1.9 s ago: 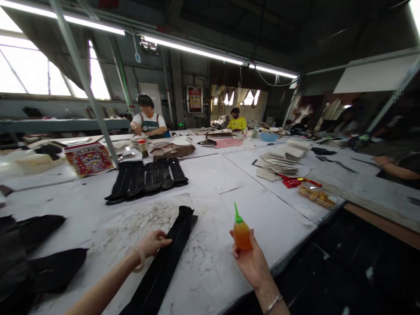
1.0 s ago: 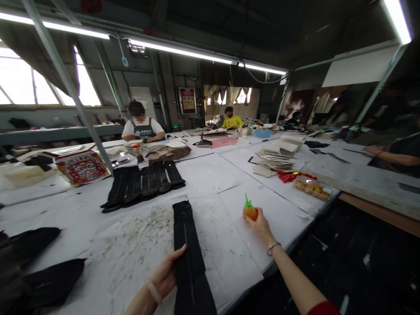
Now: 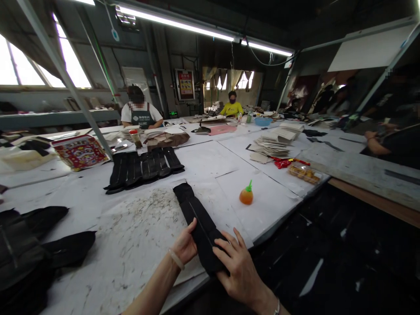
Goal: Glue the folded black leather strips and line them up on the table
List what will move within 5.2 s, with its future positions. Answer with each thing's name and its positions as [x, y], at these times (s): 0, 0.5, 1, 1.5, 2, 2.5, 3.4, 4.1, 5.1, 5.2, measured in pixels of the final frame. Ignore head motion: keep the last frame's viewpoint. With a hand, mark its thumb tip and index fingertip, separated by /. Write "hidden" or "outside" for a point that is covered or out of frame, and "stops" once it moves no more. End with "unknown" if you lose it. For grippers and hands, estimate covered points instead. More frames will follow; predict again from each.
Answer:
orange glue bottle with green nozzle: [246, 197] [246, 197] [246, 197] [246, 197] [246, 197] [246, 197] [247, 195] [245, 199] [215, 203] [214, 202]
black leather strip with zipper: [201, 227] [202, 223] [203, 219] [200, 223] [196, 224] [193, 228] [195, 231] [189, 236] [185, 238] [185, 237]
left hand: [198, 219]/[211, 224] [206, 229]/[210, 229] [215, 237]/[216, 227] [213, 249]/[211, 237] [207, 256]/[207, 241] [198, 253]/[187, 260] [203, 259]/[207, 245] [189, 247]/[195, 237] [185, 244]/[191, 236] [185, 244]/[192, 236]
right hand: [225, 268]/[211, 252] [218, 240]/[216, 242] [227, 247]/[236, 240] [220, 255]/[208, 248] [207, 246]/[209, 237] [201, 250]/[204, 242] [243, 200]/[251, 191] [252, 195]/[244, 192] [214, 215]/[212, 189] [213, 215]/[210, 189]

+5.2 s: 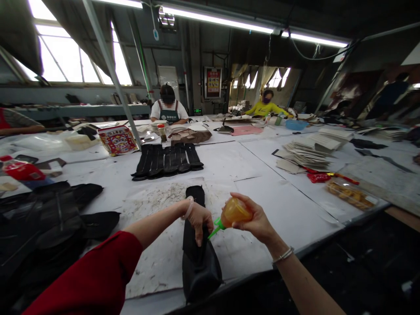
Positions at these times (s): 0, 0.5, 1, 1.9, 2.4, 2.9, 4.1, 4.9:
orange glue bottle with green nozzle: [235, 213] [232, 210] [237, 213] [251, 220] [272, 212] [277, 212] [283, 222] [291, 207]
black leather strip with zipper: [198, 242] [198, 243] [197, 242] [197, 238] [203, 225] [207, 224] [207, 215] [204, 216]
left hand: [197, 250]/[205, 242] [197, 251]/[206, 244] [195, 248]/[202, 238] [192, 235]/[195, 226] [199, 213]/[196, 212] [203, 213]/[203, 214] [203, 205]/[202, 206] [206, 203]/[202, 202]
right hand: [232, 227]/[230, 196] [230, 220]/[227, 191] [238, 221]/[232, 194] [255, 224]/[248, 200] [279, 211]/[272, 197] [282, 210]/[278, 197] [290, 223]/[283, 205] [295, 209]/[299, 197]

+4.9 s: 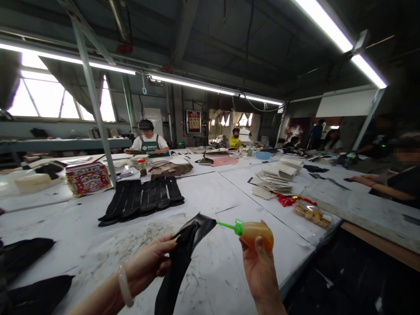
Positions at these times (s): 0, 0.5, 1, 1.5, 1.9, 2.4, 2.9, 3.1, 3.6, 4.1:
orange glue bottle with green nozzle: [255, 234] [255, 235] [252, 238] [246, 242] [245, 250] [243, 263] [250, 238] [249, 240] stops
black leather strip with zipper: [180, 258] [184, 256] [185, 261] [185, 260] [181, 264] [174, 270] [175, 273] [175, 275] [192, 266] [189, 272]
left hand: [182, 242]/[180, 242] [188, 240]/[185, 241] [191, 237]/[187, 241] [192, 236]/[189, 240] [190, 233]/[186, 235] [189, 236]/[184, 235] [175, 285]/[169, 269] [184, 266]/[180, 260] [192, 251]/[198, 254] [191, 254]/[198, 257]
right hand: [259, 235]/[264, 223] [257, 234]/[264, 223] [253, 239]/[262, 223] [244, 245]/[255, 227] [253, 239]/[242, 242] [248, 260]/[237, 256] [251, 236]/[249, 235] [246, 242]/[251, 237] [223, 305]/[222, 268] [207, 295]/[204, 268]

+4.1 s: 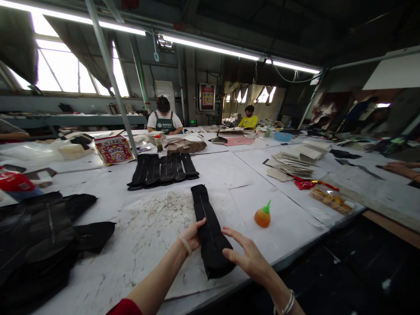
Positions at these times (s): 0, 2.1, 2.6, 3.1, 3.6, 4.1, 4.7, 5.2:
black leather strip with zipper: [209, 231] [198, 165] stops
black leather strip with zipper: [51, 225] [51, 225] [41, 227] [74, 206] [185, 230] [198, 233] [199, 229] [204, 225]
left hand: [207, 219]/[213, 222] [152, 220]/[156, 218] [60, 230]/[32, 235] [69, 209]/[60, 206] [185, 227]/[186, 224] [199, 233]/[210, 241] [209, 243]/[210, 240] [214, 239]/[217, 233]
right hand: [224, 250]/[220, 230] [184, 178]/[186, 177] [185, 227]/[184, 224] [193, 246]/[192, 241] [201, 248]/[204, 228] [216, 275]/[204, 262] [216, 246]/[214, 250] [227, 256]/[234, 254]

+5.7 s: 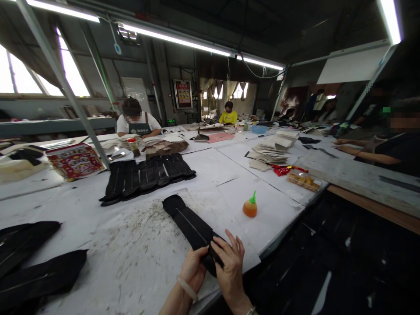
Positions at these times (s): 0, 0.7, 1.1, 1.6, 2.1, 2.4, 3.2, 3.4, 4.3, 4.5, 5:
orange glue bottle with green nozzle: [250, 208] [250, 208] [250, 208] [250, 208] [250, 208] [251, 205] [231, 213] [224, 212] [215, 208] [214, 208] [220, 209]
black leather strip with zipper: [194, 229] [194, 237] [194, 239] [195, 242] [195, 244] [192, 245] [187, 247] [187, 248] [188, 246] stops
left hand: [210, 248]/[208, 237] [201, 246]/[205, 245] [205, 261]/[196, 280] [207, 269]/[212, 242] [206, 267]/[206, 251] [201, 265]/[203, 254] [187, 256]/[195, 245] [188, 256]/[195, 246] [188, 255]/[196, 247] [188, 254]/[196, 246] [187, 255]/[193, 244]
right hand: [221, 253]/[208, 243] [202, 251]/[203, 237] [200, 255]/[205, 245] [204, 251]/[208, 249] [245, 212]/[253, 202] [254, 205]/[252, 198] [233, 211]/[230, 199] [225, 218]/[224, 196] [216, 217]/[208, 194] [217, 215]/[209, 193] [224, 213]/[215, 194]

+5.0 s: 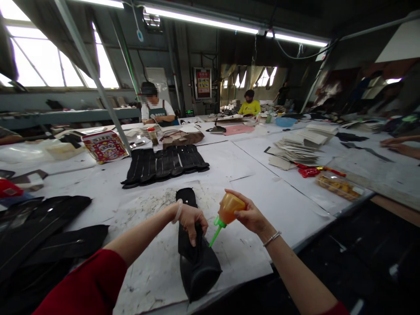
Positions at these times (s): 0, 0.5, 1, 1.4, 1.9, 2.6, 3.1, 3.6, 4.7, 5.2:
orange glue bottle with green nozzle: [231, 208] [241, 213] [252, 218] [271, 212] [284, 210] [289, 215] [293, 213] [288, 202] [284, 200] [275, 203]
black leather strip with zipper: [194, 242] [195, 242] [196, 241] [207, 230] [213, 221] [214, 209] [207, 194] [208, 213] [210, 218] [208, 222]
left hand: [192, 250]/[199, 239] [192, 247]/[199, 234] [194, 238]/[198, 227] [204, 225]/[205, 217] [212, 215]/[211, 210] [216, 204]/[213, 201] [224, 182]/[214, 183] [221, 191]/[214, 195] [225, 190]/[217, 193] [224, 189]/[216, 192]
right hand: [235, 214]/[226, 191] [246, 218]/[237, 194] [258, 220]/[248, 200] [277, 212]/[272, 197] [289, 213]/[286, 195] [295, 219]/[293, 198] [300, 213]/[292, 199] [291, 201]/[288, 194] [285, 200]/[298, 188] [281, 200]/[278, 192]

